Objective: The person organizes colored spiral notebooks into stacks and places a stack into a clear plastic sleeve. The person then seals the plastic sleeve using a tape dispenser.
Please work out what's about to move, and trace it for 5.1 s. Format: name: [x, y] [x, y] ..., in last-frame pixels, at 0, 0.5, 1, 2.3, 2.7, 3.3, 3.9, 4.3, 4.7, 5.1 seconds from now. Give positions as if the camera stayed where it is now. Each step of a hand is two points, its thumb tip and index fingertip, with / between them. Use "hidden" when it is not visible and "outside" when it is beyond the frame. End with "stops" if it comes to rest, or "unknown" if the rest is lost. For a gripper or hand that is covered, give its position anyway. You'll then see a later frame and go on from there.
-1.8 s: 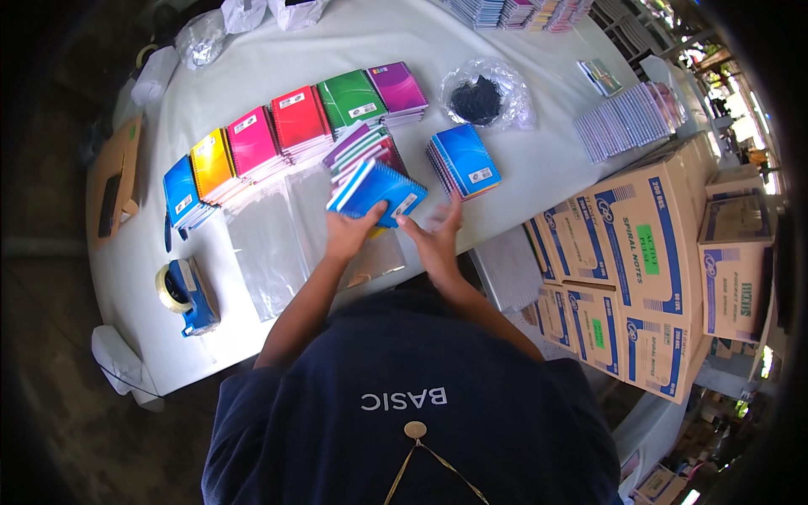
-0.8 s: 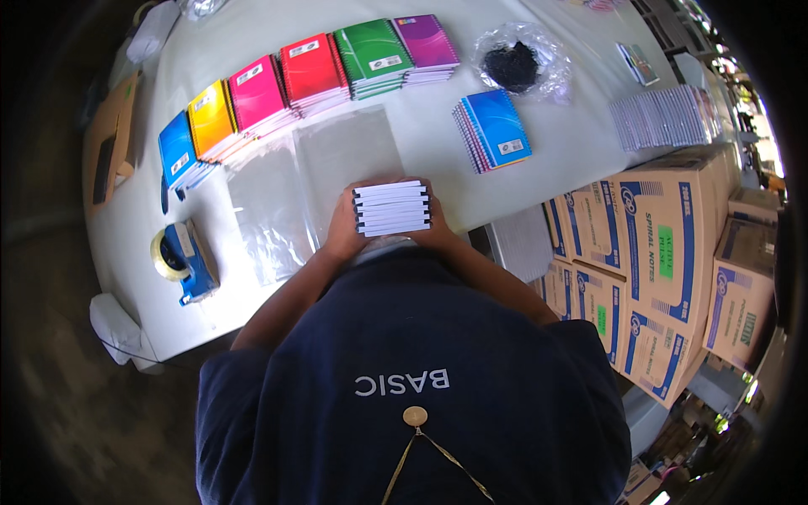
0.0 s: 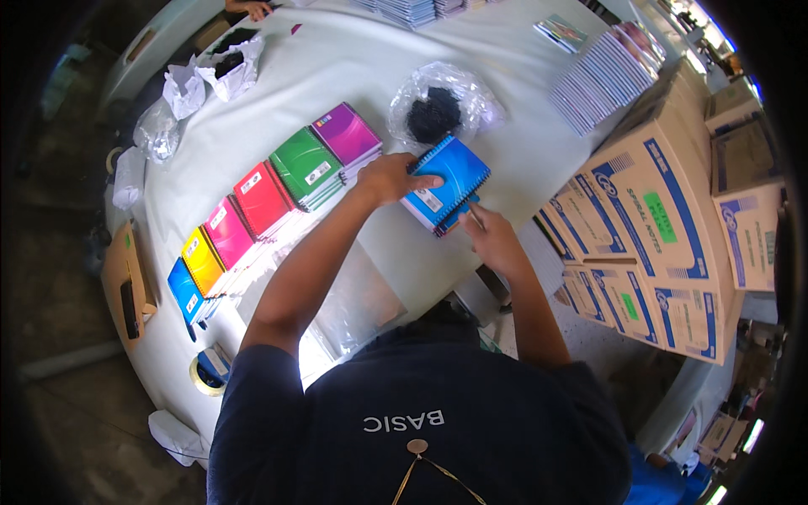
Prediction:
stack of spiral notebooks with blue cover: [444, 181] [427, 191] stops
purple spiral notebooks: [346, 134] [341, 127] [389, 126] [315, 251] [336, 335] hidden hidden hidden hidden hidden
green spiral notebooks: [304, 163] [304, 163] [304, 163] [349, 227] [330, 251] hidden hidden hidden hidden hidden
red spiral notebooks: [264, 198] [264, 198] [264, 198] [255, 194] [319, 317] [341, 264] [338, 267] [318, 301] [310, 290] hidden
pink spiral notebooks: [230, 231] [230, 231] [230, 231] [230, 231] [230, 231] [223, 230] [338, 320] [348, 276] [337, 267] hidden
yellow spiral notebook: [203, 259] [203, 259] [203, 259] [203, 259] [203, 259] [203, 259] [203, 259] [203, 259] [193, 261] [314, 301]
left hand: [434, 177]/[407, 159] [334, 140]/[333, 131] [315, 123]/[304, 103] [241, 207]/[231, 204] [249, 320]/[257, 295] [226, 249]/[220, 239] [296, 321]/[292, 294] [220, 286]/[207, 270] [219, 284]/[215, 273] [319, 307]/[278, 258]
right hand: [458, 212]/[462, 204] [404, 135]/[406, 100] [386, 114]/[381, 102] [347, 217]/[336, 212] [347, 233]/[315, 280] [343, 265]/[334, 252] [344, 278]/[324, 287] [354, 263]/[340, 259] [352, 247]/[335, 245] [341, 303]/[328, 255]

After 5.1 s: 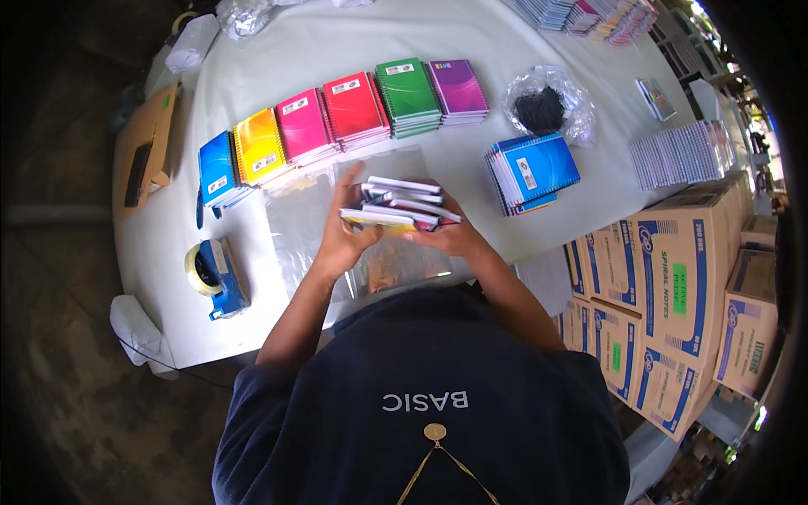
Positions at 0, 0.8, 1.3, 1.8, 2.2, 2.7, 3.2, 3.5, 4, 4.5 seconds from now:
yellow spiral notebook: [383, 222] [411, 213] [404, 198] [381, 205] hidden hidden hidden hidden hidden hidden
yellow spiral notebook: [260, 145] [260, 145] [325, 143] [412, 209] [392, 188] hidden hidden hidden hidden hidden
blue spiral notebook: [217, 167] [217, 167] [217, 167] [214, 169] [391, 249] [400, 239] [536, 153] [544, 148] stops
purple spiral notebooks: [457, 87] [457, 87] [457, 87] [457, 87] [457, 87] [457, 87] [457, 87] [457, 87] [452, 78] [445, 189]
left hand: [386, 231]/[358, 165] [407, 227]/[397, 196] [320, 195]/[329, 174] [222, 193]/[216, 180] [345, 218]/[356, 209] [403, 244]/[381, 197] [540, 202]/[518, 176] [548, 147]/[508, 169] [451, 96]/[448, 92] [411, 114]/[409, 91]
right hand: [408, 236]/[412, 184] [409, 219]/[416, 180] [421, 191]/[411, 176] [417, 210]/[406, 193] [404, 221]/[378, 216] [394, 251]/[413, 194] [548, 179]/[552, 153] [559, 152]/[555, 152] [526, 174]/[551, 145] [456, 178]/[441, 170]

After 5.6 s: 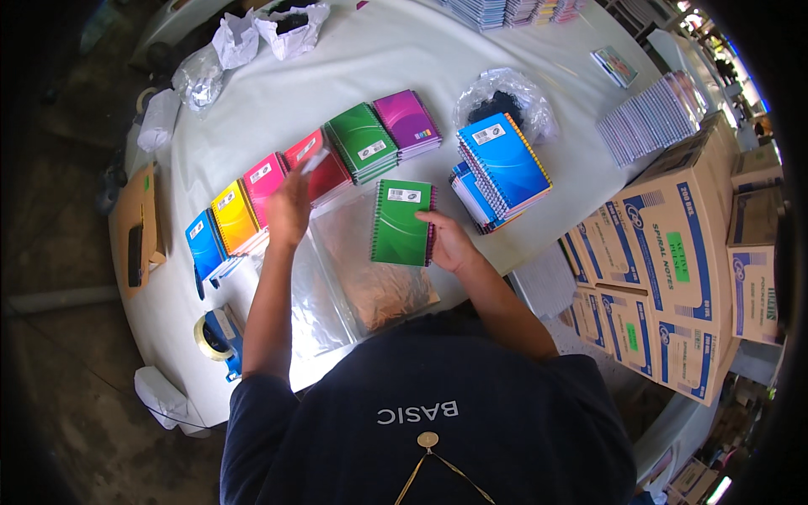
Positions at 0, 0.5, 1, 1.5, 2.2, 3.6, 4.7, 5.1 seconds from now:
green spiral notebooks: [401, 222] [390, 269] [369, 254] [360, 267] hidden hidden hidden hidden
red spiral notebooks: [309, 158] [406, 221] [398, 239] [384, 218] hidden hidden hidden hidden
pink spiral notebooks: [264, 184] [264, 184] [269, 183] [402, 268] [376, 255] [378, 237] hidden hidden
yellow spiral notebook: [235, 216] [235, 216] [235, 216] [235, 216] [235, 216] [330, 211] [385, 255] [384, 247]
left hand: [309, 183]/[309, 166] [368, 244]/[370, 216] [266, 209]/[262, 200] [287, 208]/[277, 189] [372, 263]/[347, 217] [322, 261]/[314, 240] [335, 270]/[319, 233] [213, 262]/[203, 248]
right hand: [420, 208]/[399, 206] [407, 223]/[396, 212] [407, 224]/[390, 221] [408, 236]/[388, 240] [381, 262]/[387, 219] [395, 221]/[381, 212] [391, 262]/[388, 233] [390, 249]/[381, 231]

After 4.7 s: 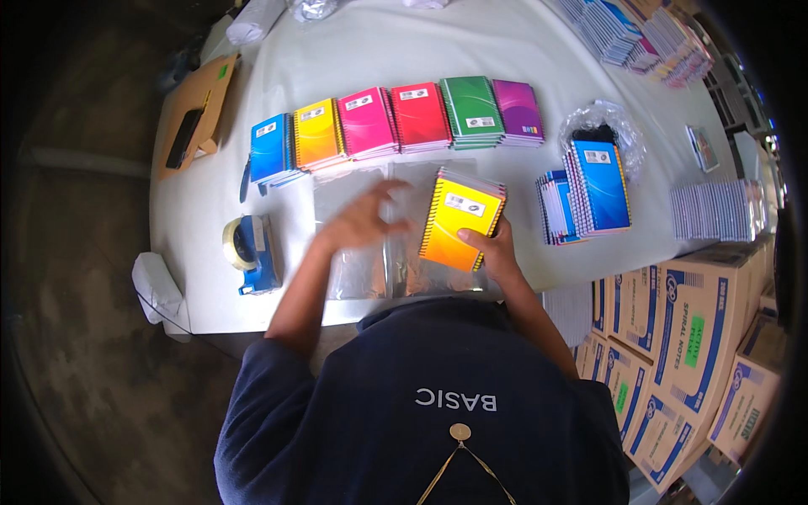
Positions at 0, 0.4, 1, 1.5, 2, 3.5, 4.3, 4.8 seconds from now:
yellow spiral notebook: [460, 225] [462, 216] [465, 249] hidden hidden hidden hidden hidden
blue spiral notebook: [270, 148] [267, 144] [463, 196] [455, 247] [514, 224] [617, 177] stops
purple spiral notebooks: [518, 109] [518, 109] [518, 109] [518, 109] [518, 109] [514, 103] [484, 97] [490, 218]
left hand: [399, 220]/[395, 179] [269, 169]/[263, 152] [436, 253]/[449, 213] [449, 249]/[446, 199] [482, 228]/[488, 168] [513, 134]/[514, 115] [464, 76]/[471, 69] [475, 134]/[478, 109]
right hand: [461, 234]/[466, 205] [467, 220]/[460, 201] [483, 215]/[465, 190] [443, 259]/[474, 205] [491, 231]/[530, 190] [599, 243]/[631, 224] [484, 193]/[525, 159] [510, 205]/[489, 196]

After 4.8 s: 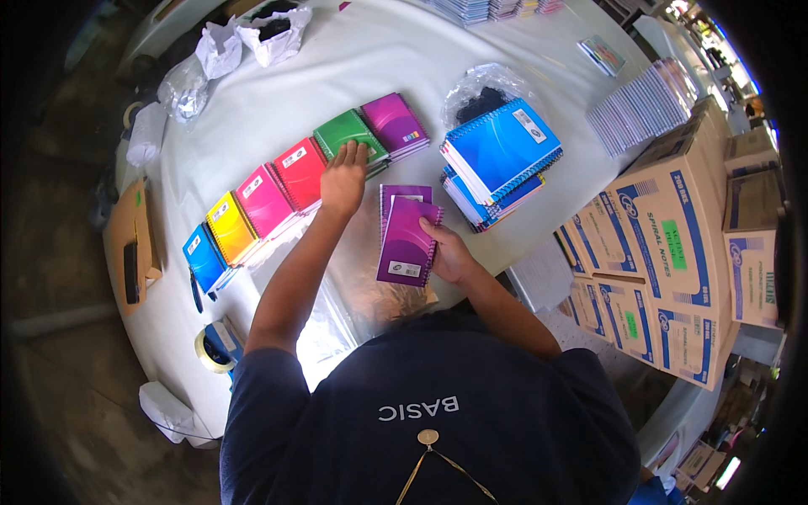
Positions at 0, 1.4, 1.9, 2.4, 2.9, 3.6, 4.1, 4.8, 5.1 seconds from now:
purple spiral notebooks: [408, 239] [408, 193] hidden hidden hidden hidden hidden hidden hidden
green spiral notebooks: [350, 139] [402, 240] [398, 256] [363, 241] hidden hidden hidden hidden hidden
red spiral notebooks: [302, 173] [308, 164] [395, 323] [397, 247] hidden hidden hidden hidden hidden
pink spiral notebooks: [265, 201] [265, 201] [265, 201] [267, 190] [379, 271] [378, 251] [373, 263] [374, 243] [376, 240]
yellow spiral notebook: [231, 227] [231, 227] [231, 227] [231, 227] [231, 227] [231, 227] [232, 223] [369, 295] [369, 284]
left hand: [369, 163]/[362, 139] [298, 188]/[295, 167] [347, 311]/[355, 297] [277, 216]/[274, 198] [379, 277]/[359, 232] [259, 233]/[230, 216] [248, 236]/[242, 228] [322, 276]/[323, 271] [350, 269]/[312, 225]
right hand: [423, 217]/[403, 216] [416, 226]/[405, 215] [412, 239]/[373, 259] [404, 235]/[393, 226] [383, 277]/[386, 231] [388, 239]/[382, 226] [378, 247]/[372, 237] [398, 230]/[366, 243] [391, 272]/[372, 242]

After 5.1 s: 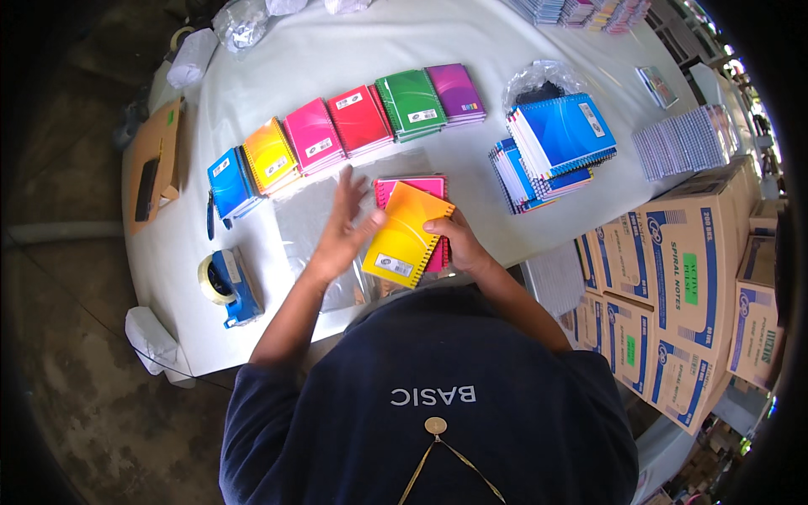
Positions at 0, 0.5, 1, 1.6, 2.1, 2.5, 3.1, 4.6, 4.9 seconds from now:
pink spiral notebooks: [425, 189] hidden hidden [387, 217] [386, 216] [385, 218] [384, 221] hidden hidden
yellow spiral notebook: [407, 234] [420, 226] [403, 246] [418, 220] [415, 215] [418, 204] [417, 262] [429, 257] [440, 213]
yellow spiral notebook: [270, 154] [270, 154] [270, 154] [270, 154] [264, 152] [375, 238] [415, 214] [425, 202] [423, 220]
blue spiral notebook: [230, 182] [230, 182] [230, 182] [230, 182] [230, 182] [230, 182] [233, 178] [410, 232] [388, 228]
left hand: [387, 216]/[355, 166] [424, 234]/[405, 200] [416, 250]/[400, 209] [310, 181]/[291, 151] [289, 177]/[277, 161] [355, 210]/[350, 194] [235, 197]/[231, 186] [414, 231]/[387, 201] [395, 212]/[372, 197]
right hand: [428, 229]/[412, 198] [414, 235]/[426, 195] [408, 252]/[412, 203] [411, 227]/[412, 205] [414, 212]/[406, 206] [419, 209]/[403, 210] [428, 205]/[411, 204] [425, 214]/[418, 210] [420, 226]/[417, 197]

